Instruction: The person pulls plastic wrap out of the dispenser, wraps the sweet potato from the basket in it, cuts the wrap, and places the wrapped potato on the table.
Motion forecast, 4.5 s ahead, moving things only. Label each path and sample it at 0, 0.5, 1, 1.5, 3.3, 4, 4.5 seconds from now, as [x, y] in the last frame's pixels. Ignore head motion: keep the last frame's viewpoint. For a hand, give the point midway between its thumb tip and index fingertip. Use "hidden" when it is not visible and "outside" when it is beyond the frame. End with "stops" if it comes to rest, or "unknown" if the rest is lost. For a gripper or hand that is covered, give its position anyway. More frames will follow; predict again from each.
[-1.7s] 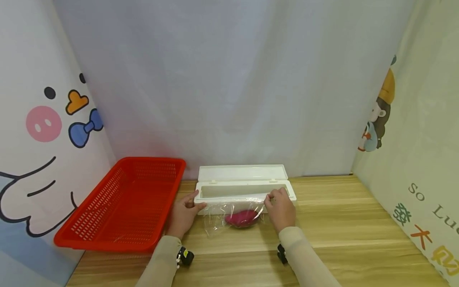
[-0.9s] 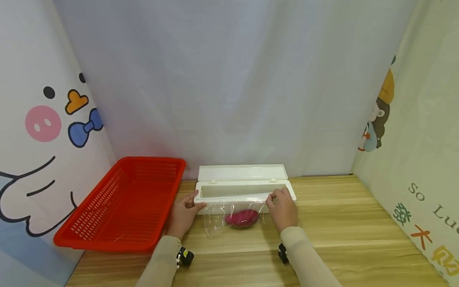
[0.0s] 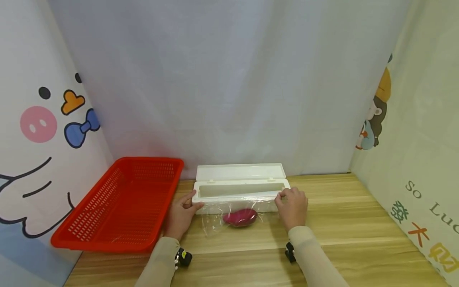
purple sweet potato: [240, 217] [240, 217] [240, 217] [240, 217] [240, 217] [238, 235] [239, 226]
clear plastic wrap sheet: [232, 215] [232, 215] [232, 215] [232, 215] [240, 235] [240, 232] [241, 228]
left hand: [199, 193] [199, 193] [199, 193] [199, 193] [205, 214] [227, 231] [226, 219]
right hand: [273, 193] [274, 193] [275, 194] [279, 194] [268, 209] [247, 230] unknown

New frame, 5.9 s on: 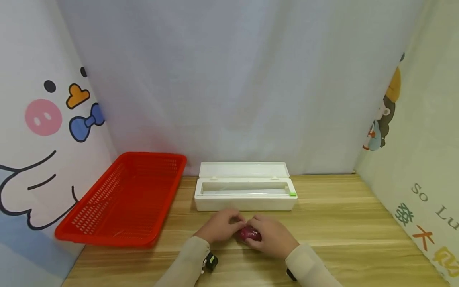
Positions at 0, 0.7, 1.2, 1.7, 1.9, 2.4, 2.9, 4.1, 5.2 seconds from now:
purple sweet potato: [249, 234] [249, 231] [245, 229] [249, 224] [249, 230] [247, 228] [243, 228] [247, 235] [247, 221]
clear plastic wrap sheet: [249, 233] [250, 232] [248, 230] [248, 227] [247, 229] [247, 228] [243, 228] [247, 233] [247, 221]
left hand: [241, 217] [241, 228] [240, 224] [239, 214] [241, 215] [242, 223] [234, 224] [239, 224] [238, 216]
right hand: [244, 226] [248, 214] [245, 216] [249, 221] [249, 223] [249, 220] [246, 218] stops

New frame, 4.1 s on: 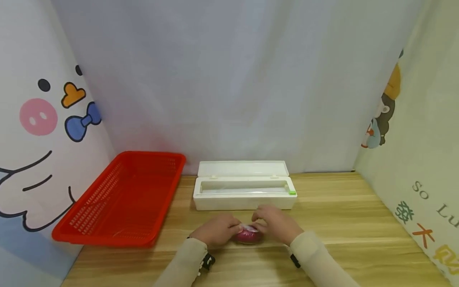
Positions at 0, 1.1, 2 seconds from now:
purple sweet potato: [247, 234] [247, 220] [249, 226]
clear plastic wrap sheet: [247, 232] [247, 220] [250, 225]

